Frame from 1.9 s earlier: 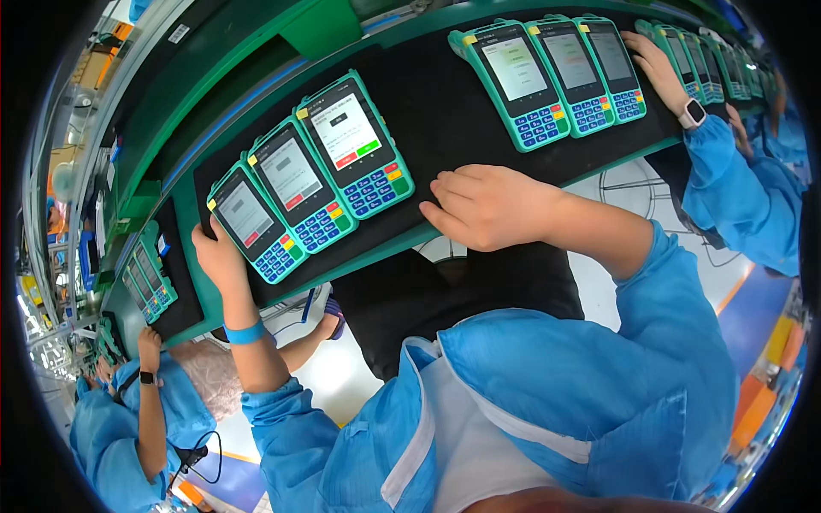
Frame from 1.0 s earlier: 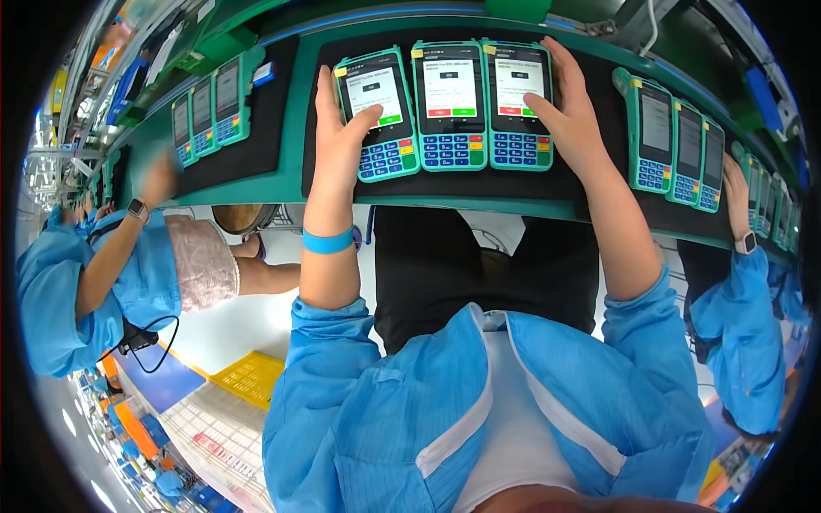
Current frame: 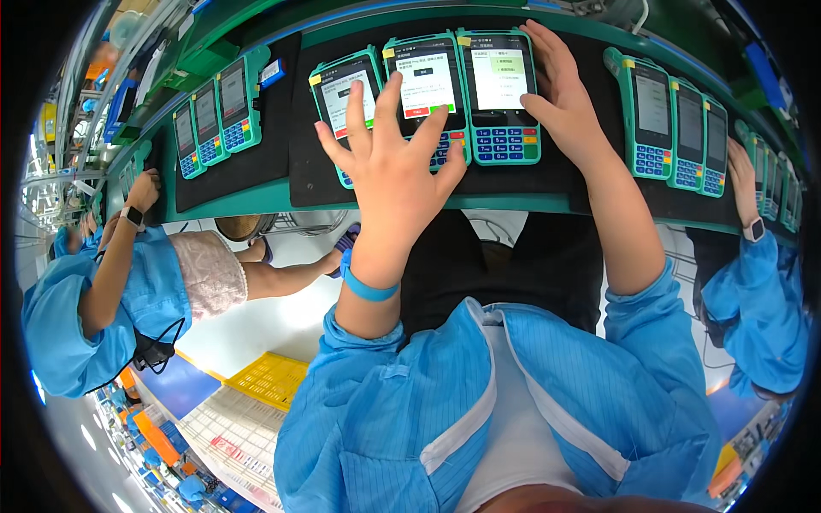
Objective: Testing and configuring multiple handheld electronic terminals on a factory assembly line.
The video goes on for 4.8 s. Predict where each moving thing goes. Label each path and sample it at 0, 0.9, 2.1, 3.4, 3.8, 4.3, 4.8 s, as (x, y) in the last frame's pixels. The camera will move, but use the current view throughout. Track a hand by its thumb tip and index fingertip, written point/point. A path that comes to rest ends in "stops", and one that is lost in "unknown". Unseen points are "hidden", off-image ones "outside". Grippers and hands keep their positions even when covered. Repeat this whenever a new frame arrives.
left hand: (448, 145)/(442, 114) (317, 147)/(282, 123) (218, 131)/(202, 124) (192, 138)/(179, 134) (197, 131)/(184, 125) (201, 125)/(188, 116) (219, 111)/(210, 97)

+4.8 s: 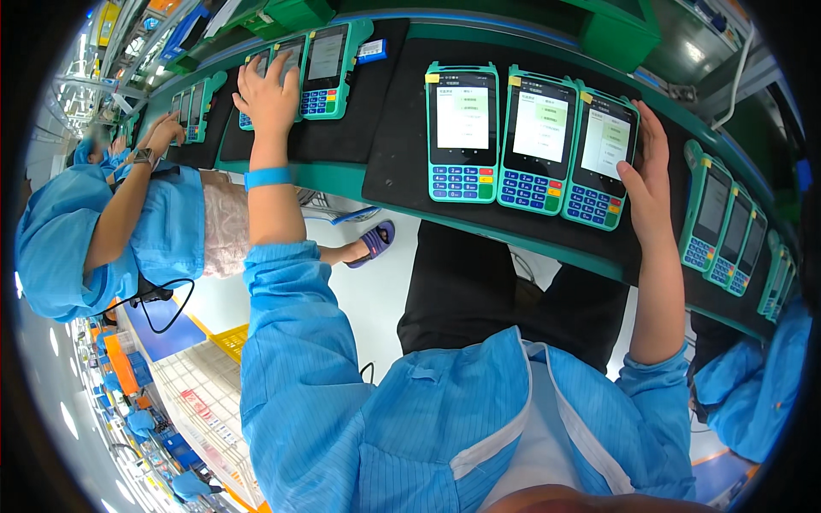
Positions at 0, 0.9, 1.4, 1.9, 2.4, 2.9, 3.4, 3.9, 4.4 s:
black mat with three green payment terminals: (538, 144) (538, 144) (538, 144) (513, 136) (502, 134) (498, 131) (501, 134) (606, 175) (717, 237)
left hand: (295, 70)/(289, 52) (363, 141)/(346, 142) (348, 105)/(343, 136) (374, 88)/(361, 86) (364, 91)/(349, 82) (358, 90)/(344, 81) (358, 89)/(343, 81) (447, 114)/(439, 95) (640, 206)/(619, 138)
right hand: (620, 166)/(640, 105) (614, 165)/(637, 104) (601, 211)/(645, 159) (572, 248)/(613, 200) (565, 244)/(609, 194) (564, 239)/(600, 202) (595, 251)/(604, 220) (658, 285)/(665, 257) (725, 307)/(732, 286)

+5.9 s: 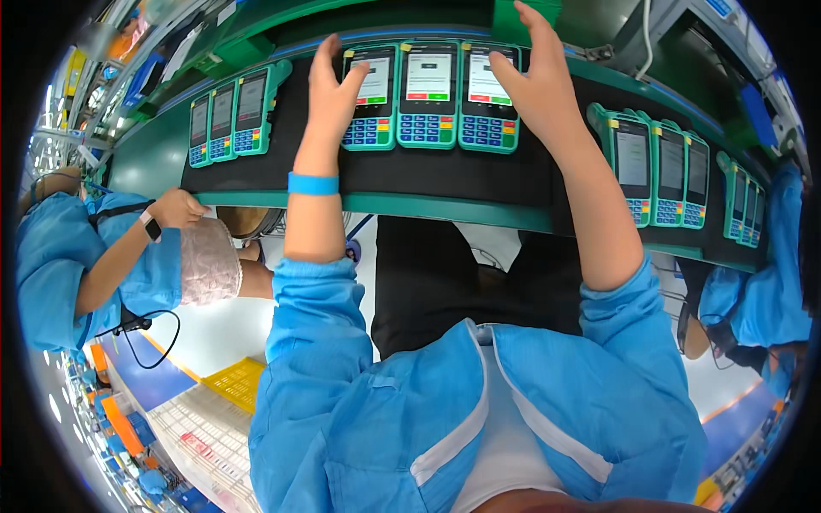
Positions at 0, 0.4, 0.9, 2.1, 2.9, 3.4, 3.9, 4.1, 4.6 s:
left hand: (363, 67)/(337, 41) (376, 91)/(348, 41) (362, 82)/(349, 42) (357, 74)/(347, 41) (357, 59)/(352, 44) (260, 133)/(252, 118) (219, 137)/(207, 129) (217, 138)/(208, 131) (260, 110)/(261, 91)
right hand: (507, 67)/(520, 18) (470, 85)/(506, 32) (499, 85)/(523, 25) (509, 69)/(519, 37) (510, 64)/(522, 36) stops

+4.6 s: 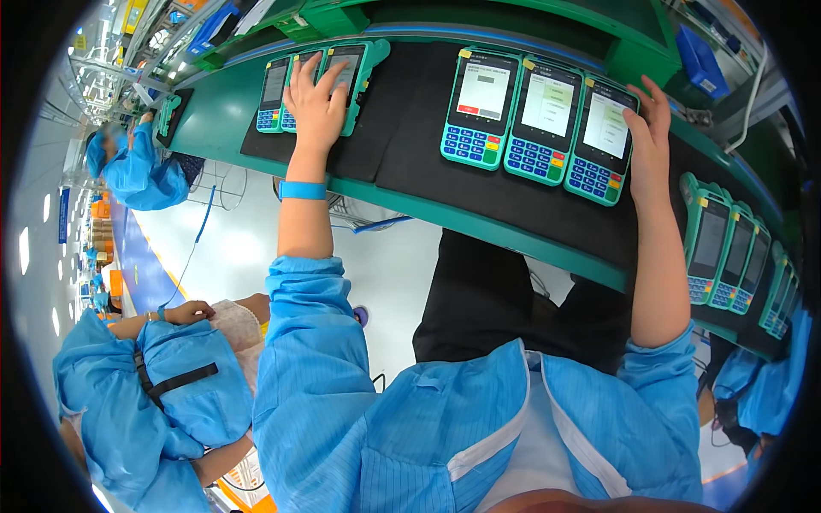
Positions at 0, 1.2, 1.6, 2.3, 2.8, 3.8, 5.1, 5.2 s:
left hand: (342, 86)/(347, 66) (273, 88)/(271, 73) (301, 92)/(298, 68) (298, 100)/(282, 91) (302, 100)/(286, 89) (307, 86)/(300, 73) (446, 85)/(445, 64) (442, 83)/(444, 64)
right hand: (628, 108)/(641, 79) (627, 108)/(642, 78) (623, 108)/(647, 77) (621, 108)/(645, 77) (620, 108)/(643, 78) (621, 110)/(644, 78) (610, 109)/(635, 76) (609, 110)/(634, 76)

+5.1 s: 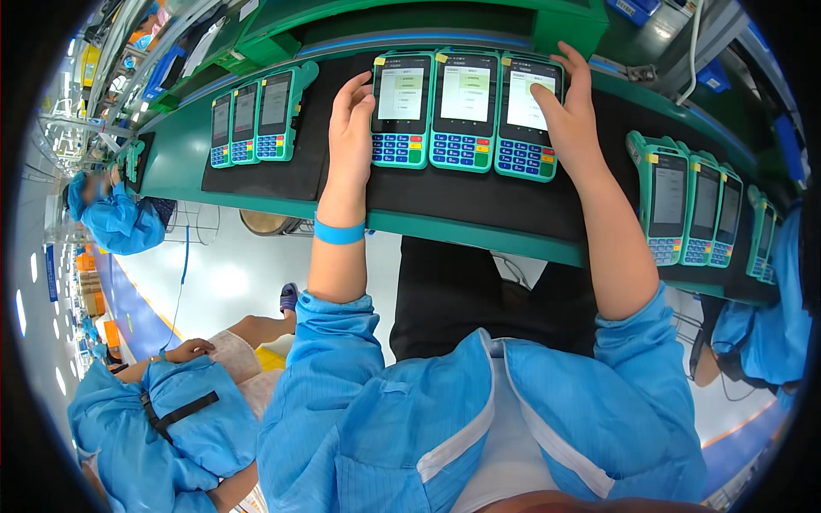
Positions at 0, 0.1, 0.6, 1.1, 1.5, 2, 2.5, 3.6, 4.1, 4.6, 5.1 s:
left hand: (369, 97)/(369, 76) (367, 96)/(368, 77) (359, 90)/(359, 75) (347, 90)/(348, 75) (339, 100)/(340, 82) (340, 99)/(341, 84) (349, 98)/(352, 86) stops
right hand: (534, 86)/(558, 46) (534, 87)/(558, 47) (498, 85)/(529, 39) (488, 83)/(517, 38) (492, 87)/(521, 43) (495, 88)/(523, 44) stops

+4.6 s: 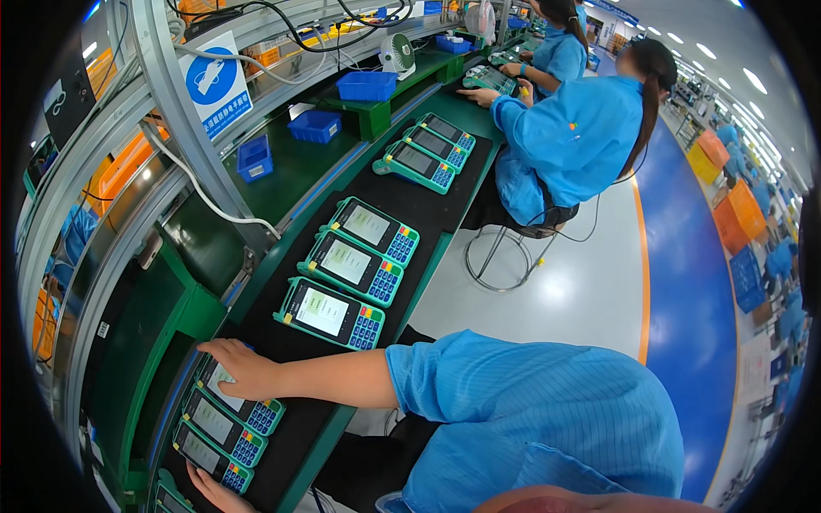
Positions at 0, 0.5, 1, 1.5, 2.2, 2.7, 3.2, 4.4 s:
left hand: (195, 469)/(190, 458) (197, 470)/(190, 459) (196, 469)/(189, 459) (196, 469)/(190, 458) (187, 472)/(181, 459) (180, 469)/(173, 459) (181, 470)/(175, 460) (193, 470)/(183, 463)

